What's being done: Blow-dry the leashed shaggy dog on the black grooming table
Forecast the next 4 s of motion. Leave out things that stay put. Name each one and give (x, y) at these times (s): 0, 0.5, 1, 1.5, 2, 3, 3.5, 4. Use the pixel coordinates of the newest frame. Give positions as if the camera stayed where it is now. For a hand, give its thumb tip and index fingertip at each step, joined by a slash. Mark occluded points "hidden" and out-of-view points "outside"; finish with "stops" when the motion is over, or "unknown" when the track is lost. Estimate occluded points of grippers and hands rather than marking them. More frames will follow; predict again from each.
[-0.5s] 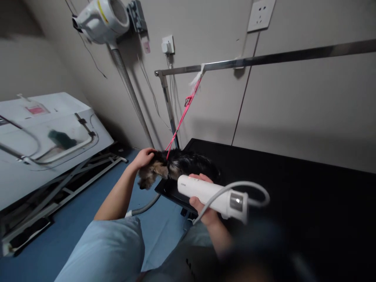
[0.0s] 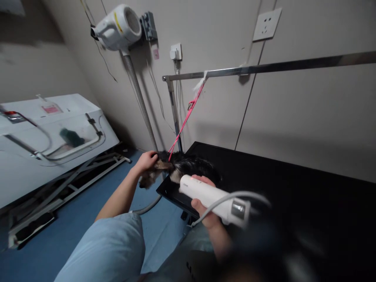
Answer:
white handheld hair dryer: (214, 201) (209, 205) (215, 188) (207, 203) (221, 202) (244, 199) (244, 198) (236, 182)
left hand: (160, 156)/(159, 158) (157, 169)/(157, 159) (155, 164)/(155, 159) (157, 169)/(155, 160) (147, 168)/(150, 161) (198, 176)/(197, 165) (199, 171)/(198, 163) (192, 181)/(194, 178)
right hand: (191, 198)/(203, 177) (187, 202)/(196, 178) (197, 188)/(205, 172) (186, 206)/(194, 181) unknown

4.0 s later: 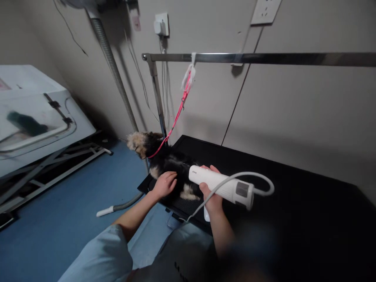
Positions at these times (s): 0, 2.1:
white handheld hair dryer: (220, 185) (248, 226)
right hand: (200, 180)/(212, 166) (225, 212)/(241, 201)

